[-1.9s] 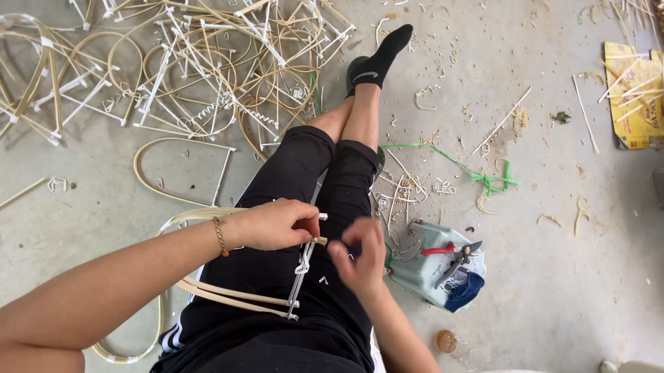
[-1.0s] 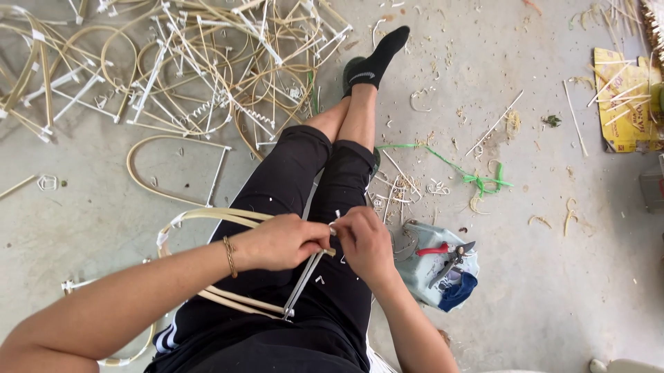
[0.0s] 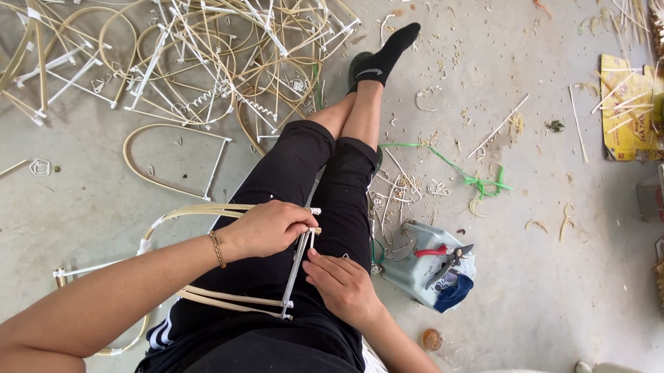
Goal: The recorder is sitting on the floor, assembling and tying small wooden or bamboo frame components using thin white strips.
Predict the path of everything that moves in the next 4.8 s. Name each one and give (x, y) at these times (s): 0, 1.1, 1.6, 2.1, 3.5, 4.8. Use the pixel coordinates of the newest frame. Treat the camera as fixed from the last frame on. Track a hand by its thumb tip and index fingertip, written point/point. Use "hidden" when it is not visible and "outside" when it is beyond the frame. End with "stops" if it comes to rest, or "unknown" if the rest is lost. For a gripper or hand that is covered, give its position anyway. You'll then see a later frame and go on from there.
left hand: (307, 228)/(314, 227) (311, 254)/(309, 248) (316, 255)/(309, 250) (316, 255)/(308, 252) (317, 250)/(322, 245) (314, 243)/(315, 240)
right hand: (309, 277)/(307, 264) (319, 243)/(307, 239) (319, 240)/(309, 243) (359, 252)/(335, 243) (335, 256)/(333, 249) (335, 238)/(331, 230)

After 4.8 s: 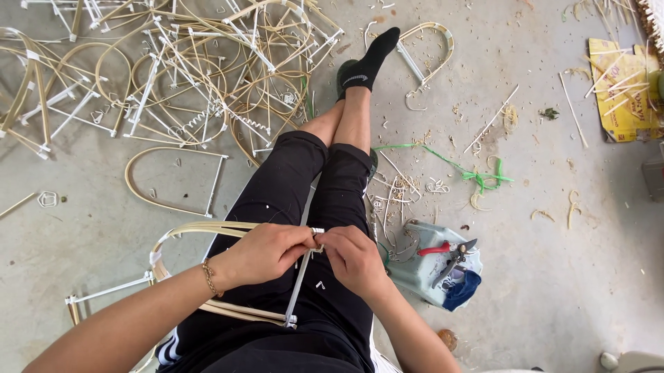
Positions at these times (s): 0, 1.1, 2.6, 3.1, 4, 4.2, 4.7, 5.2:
U-shaped bamboo frame with white ties: (233, 271) (228, 268) (257, 254) (261, 247) (277, 226) (237, 247) (216, 279) (227, 287)
green-handled scissors: (382, 250) (382, 250) (345, 254) (370, 245) hidden hidden hidden hidden
left hand: (306, 251)/(307, 248) (297, 248)/(312, 243) (299, 193)/(303, 181) (286, 179)/(292, 165) (299, 273)/(314, 259) (231, 175)/(252, 167) (265, 215)/(274, 213) (286, 266)/(282, 250)
right hand: (327, 244)/(322, 237) (305, 258)/(305, 269) (350, 229)/(322, 254) (381, 217)/(361, 223) (348, 225)/(344, 198) (315, 232)/(308, 215) (274, 266)/(259, 258) (290, 271)/(291, 261)

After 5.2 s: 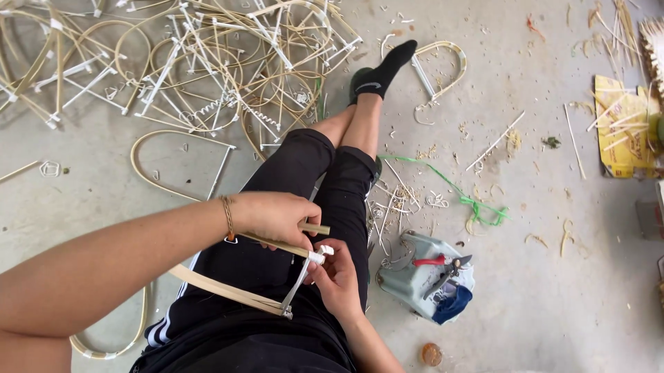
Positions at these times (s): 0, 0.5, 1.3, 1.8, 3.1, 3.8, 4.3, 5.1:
U-shaped bamboo frame with white ties: (251, 267) (242, 262) (234, 262) (232, 264) (230, 264) (228, 264) (230, 261) (227, 266)
left hand: (309, 251)/(306, 237) (316, 265)/(310, 259) (302, 260)/(299, 256) (301, 262)/(298, 255) (296, 252)/(295, 244) (297, 249)/(291, 233) (298, 240)/(300, 231) (301, 252)/(306, 250)
right hand: (311, 260)/(312, 251) (329, 260)/(330, 252) (353, 251)/(357, 249) (309, 274)/(320, 256) (313, 249)/(306, 242) (291, 258)/(285, 249) (298, 258)/(294, 253) (312, 266)/(307, 256)

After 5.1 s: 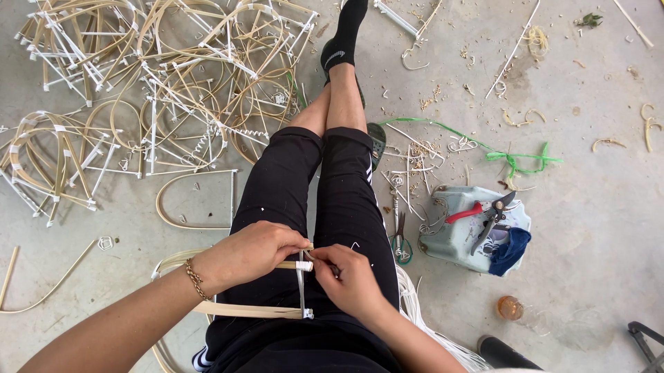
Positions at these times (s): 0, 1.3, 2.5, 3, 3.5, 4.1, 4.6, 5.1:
left hand: (300, 250)/(308, 246) (301, 246)/(305, 243) (305, 244)/(306, 235) (301, 233)/(309, 228) (301, 244)/(298, 244) (295, 244)/(283, 240) (298, 272)/(290, 263) (296, 265)/(286, 258)
right hand: (320, 259)/(313, 251) (316, 226)/(313, 215) (318, 219)/(318, 219) (321, 255)/(322, 250) (307, 259)/(305, 252) (326, 249)/(324, 240) (312, 244)/(303, 250) (313, 254)/(305, 250)

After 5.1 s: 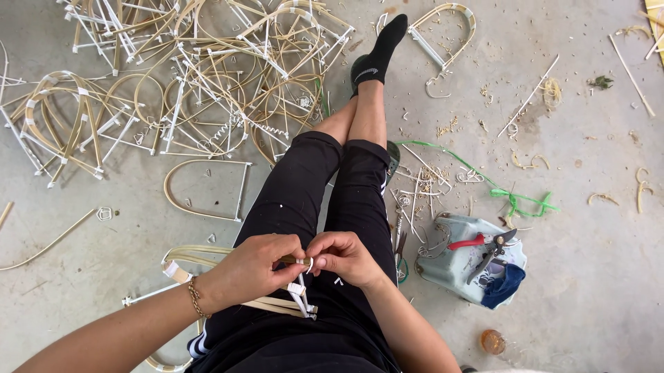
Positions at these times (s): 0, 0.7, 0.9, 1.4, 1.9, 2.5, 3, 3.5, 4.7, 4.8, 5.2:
left hand: (303, 270)/(294, 263) (309, 271)/(298, 263) (308, 270)/(298, 263) (311, 257)/(308, 255) (316, 260)/(317, 259) (322, 262)/(312, 259) (321, 259)/(313, 256) (322, 262)/(315, 259) (318, 257)/(307, 255) stops
right hand: (319, 262)/(311, 256) (317, 262)/(318, 258) (326, 250)/(320, 254) (322, 272)/(327, 269) (335, 260)/(329, 255) (335, 256)/(330, 252) (332, 260)/(328, 253) (335, 259)/(329, 252) (326, 263)/(318, 258) (326, 261)/(320, 259) (324, 258)/(320, 260)

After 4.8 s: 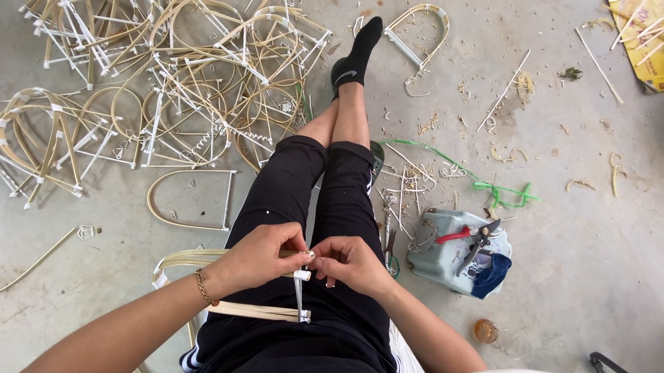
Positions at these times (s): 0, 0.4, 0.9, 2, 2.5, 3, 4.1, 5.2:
left hand: (309, 258)/(298, 257) (310, 259)/(298, 259) (309, 262)/(298, 259) (322, 286)/(313, 275) (312, 287)/(299, 274) (304, 279)/(292, 272) (307, 294)/(294, 282) (309, 292)/(301, 276)
right hand: (318, 261)/(312, 258) (315, 257)/(312, 259) (319, 259)/(313, 252) (302, 277)/(297, 264) (324, 272)/(318, 269) (313, 271)/(310, 274) (321, 275)/(313, 276) (326, 272)/(317, 270)

